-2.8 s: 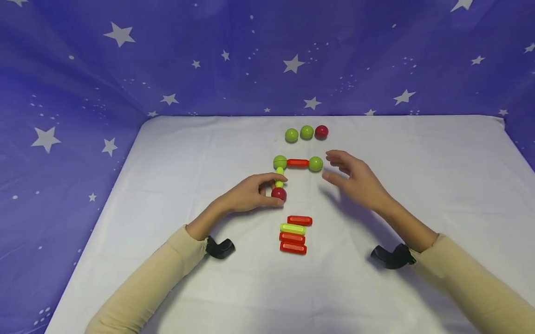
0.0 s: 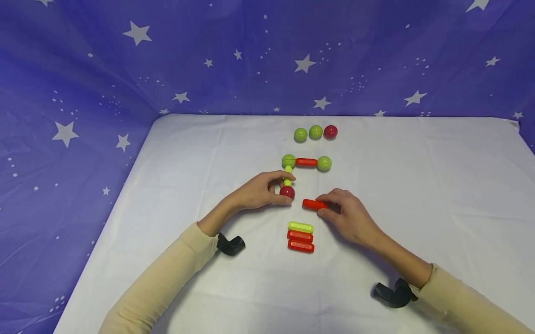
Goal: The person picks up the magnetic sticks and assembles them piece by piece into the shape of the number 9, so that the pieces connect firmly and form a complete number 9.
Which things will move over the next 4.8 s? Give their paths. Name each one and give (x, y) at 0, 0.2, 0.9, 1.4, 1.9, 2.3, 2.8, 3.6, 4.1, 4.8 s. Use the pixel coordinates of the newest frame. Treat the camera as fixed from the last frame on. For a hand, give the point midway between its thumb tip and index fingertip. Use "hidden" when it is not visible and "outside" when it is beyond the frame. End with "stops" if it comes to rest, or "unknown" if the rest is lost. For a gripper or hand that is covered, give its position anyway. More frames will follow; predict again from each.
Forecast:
red magnetic stick: (315, 205) (315, 199) (309, 195) stops
right hand: (317, 208) (316, 203) (310, 198) (309, 198) (310, 196) (310, 196) (310, 196) (312, 194) (323, 175) (332, 130)

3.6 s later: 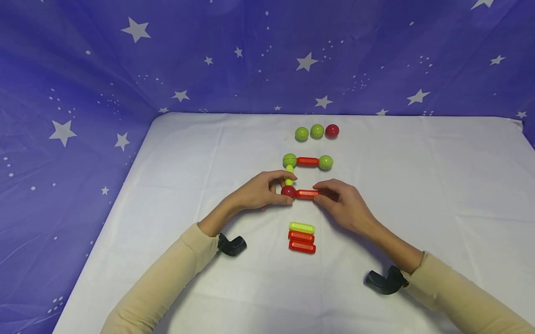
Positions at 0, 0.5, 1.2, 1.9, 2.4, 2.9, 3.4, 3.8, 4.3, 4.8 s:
dark red magnetic ball: (332, 132) (332, 132) (332, 132) (331, 132) (330, 132) (334, 133) (337, 139) (336, 152) (332, 175) (332, 191)
right hand: (313, 194) (325, 175) (334, 129) (331, 130) (331, 131) (333, 131) (336, 138) (334, 153) (332, 176) (331, 194)

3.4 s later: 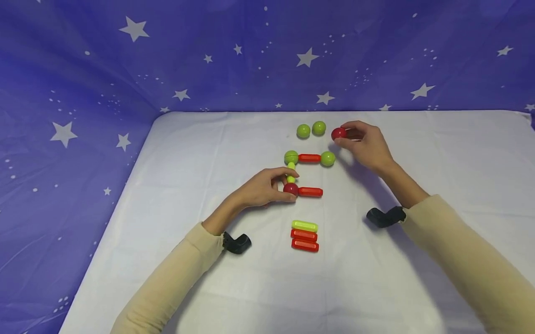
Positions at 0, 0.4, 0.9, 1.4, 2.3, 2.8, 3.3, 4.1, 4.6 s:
dark red magnetic ball: (339, 135) (338, 149) (334, 173) (334, 189) (332, 194) stops
right hand: (338, 135) (336, 150) (334, 174) (333, 192) (331, 197) stops

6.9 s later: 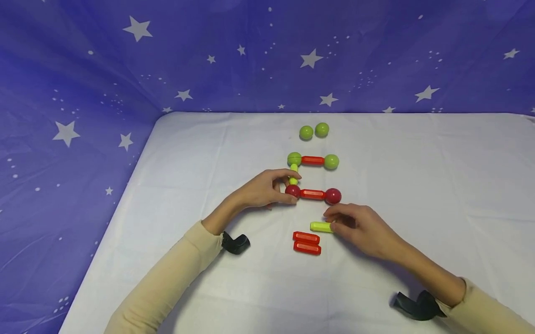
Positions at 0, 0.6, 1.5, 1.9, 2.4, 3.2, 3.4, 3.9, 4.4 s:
yellow-green magnetic stick: (323, 227) (324, 226) (341, 201) (340, 198) (343, 185) (342, 179) (341, 177) (336, 174) (335, 175)
right hand: (326, 226) (321, 229) (337, 204) (334, 198) (339, 185) (336, 181) (335, 179) (331, 175) (330, 176)

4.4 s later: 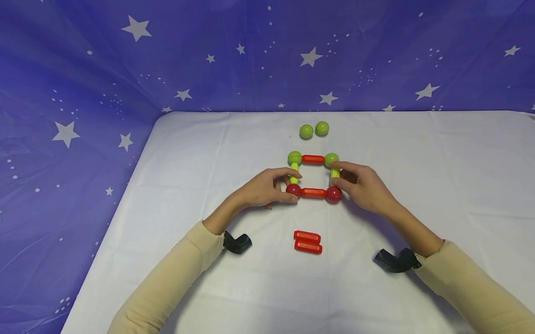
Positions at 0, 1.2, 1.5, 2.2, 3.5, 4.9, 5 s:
right hand: (331, 175) (328, 177) (328, 176) (328, 176) (326, 207) (306, 233) (308, 233)

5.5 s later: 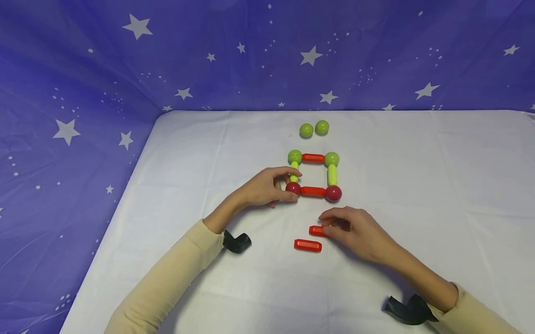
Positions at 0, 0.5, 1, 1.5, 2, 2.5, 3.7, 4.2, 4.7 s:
red magnetic stick: (322, 231) (323, 230) (323, 228) (325, 225) (327, 223) (329, 220) (334, 213) stops
right hand: (321, 229) (319, 232) (317, 230) (320, 225) (321, 224) (323, 221) (328, 216) stops

